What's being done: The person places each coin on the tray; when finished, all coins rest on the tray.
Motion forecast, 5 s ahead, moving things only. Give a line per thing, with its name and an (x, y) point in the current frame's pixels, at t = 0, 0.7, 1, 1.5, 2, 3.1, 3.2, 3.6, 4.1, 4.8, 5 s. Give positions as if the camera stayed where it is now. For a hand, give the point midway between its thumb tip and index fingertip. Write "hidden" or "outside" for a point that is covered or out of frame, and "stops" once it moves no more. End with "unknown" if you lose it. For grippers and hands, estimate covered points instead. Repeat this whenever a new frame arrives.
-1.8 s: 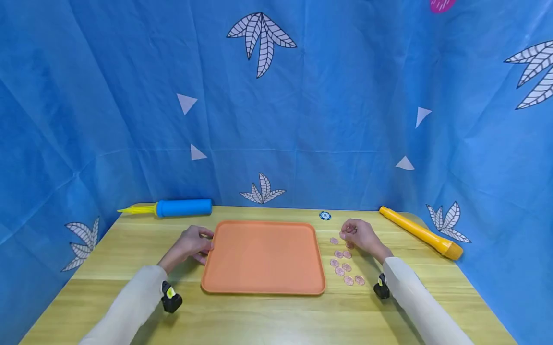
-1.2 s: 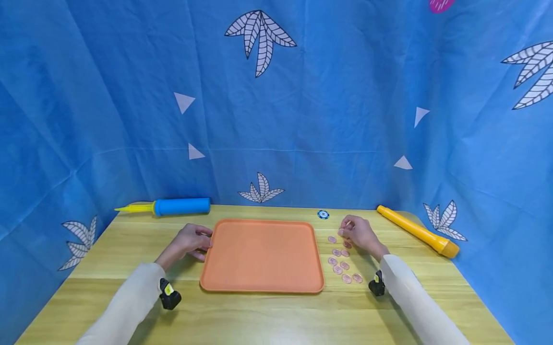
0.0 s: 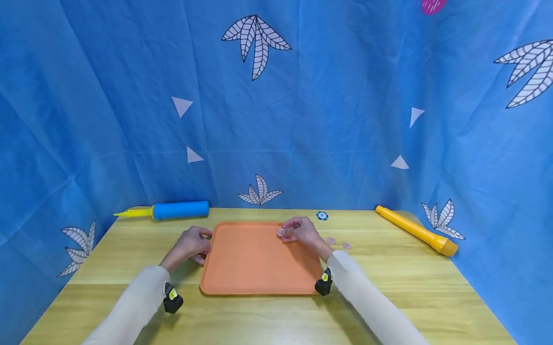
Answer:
pinkish copper coin: (281, 232) (258, 233) stops
right hand: (283, 229) (261, 232) (258, 232) (260, 232) (276, 225) (339, 230) (339, 230) (332, 235) stops

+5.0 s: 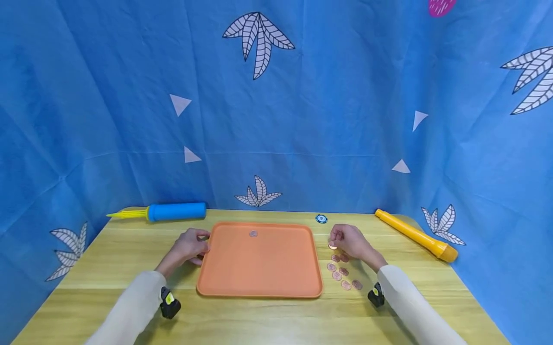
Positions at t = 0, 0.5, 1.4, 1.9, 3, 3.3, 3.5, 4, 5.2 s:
pinkish copper coin: (333, 245) (322, 241) (268, 241) (256, 242) stops
right hand: (331, 242) (324, 237) (275, 237) (260, 240) (258, 242) (263, 237) (276, 228) (307, 225) (349, 238)

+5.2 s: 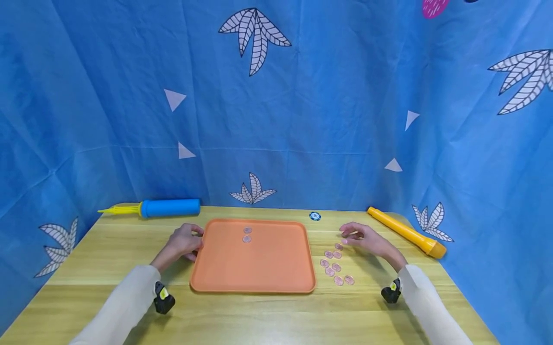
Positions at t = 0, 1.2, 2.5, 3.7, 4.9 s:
pinkish copper coin: (339, 246) (339, 247) (271, 244) (247, 248) (245, 248)
right hand: (342, 235) (341, 246) (276, 243) (253, 248) (271, 237)

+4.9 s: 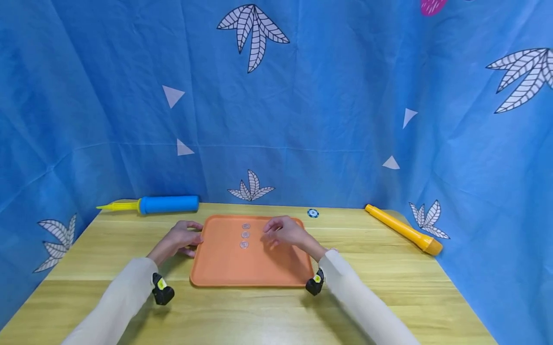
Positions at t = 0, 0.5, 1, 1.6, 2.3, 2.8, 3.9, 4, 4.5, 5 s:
pinkish copper coin: (335, 251) (335, 251) (335, 251) (335, 251) (335, 251) (335, 249) (322, 236) (317, 236) (283, 242) (266, 246)
right hand: (269, 234) (295, 226) (320, 228) (334, 238) (334, 248) (336, 248) (322, 236) (316, 237) (284, 241) (266, 243)

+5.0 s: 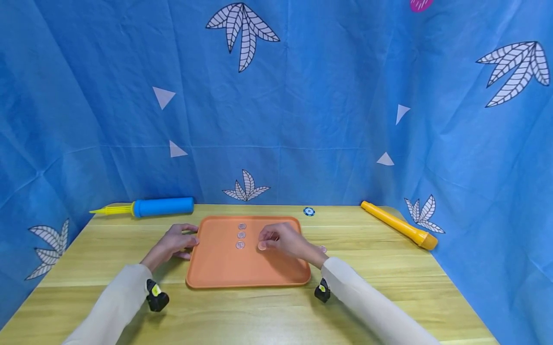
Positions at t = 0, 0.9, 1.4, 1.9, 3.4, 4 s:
pinkish copper coin: (262, 245) (241, 252) stops
right hand: (262, 243) (245, 249) (244, 253) (246, 250) (324, 235) (323, 246)

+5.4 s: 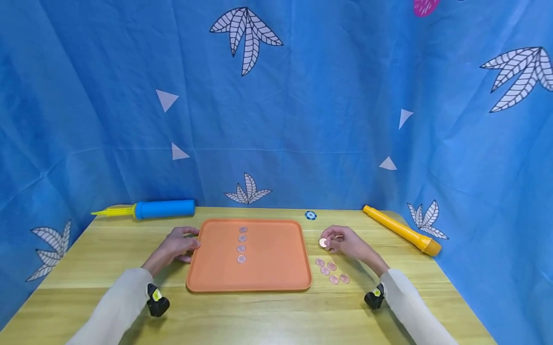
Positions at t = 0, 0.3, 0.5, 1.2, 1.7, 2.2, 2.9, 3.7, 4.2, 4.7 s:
pinkish copper coin: (323, 242) (318, 240) (313, 240) (284, 252) (269, 255) (249, 266) (242, 269) stops
right hand: (325, 241) (321, 239) (316, 239) (289, 250) (275, 252) (255, 262) (248, 264) (246, 267) (250, 264) (261, 253)

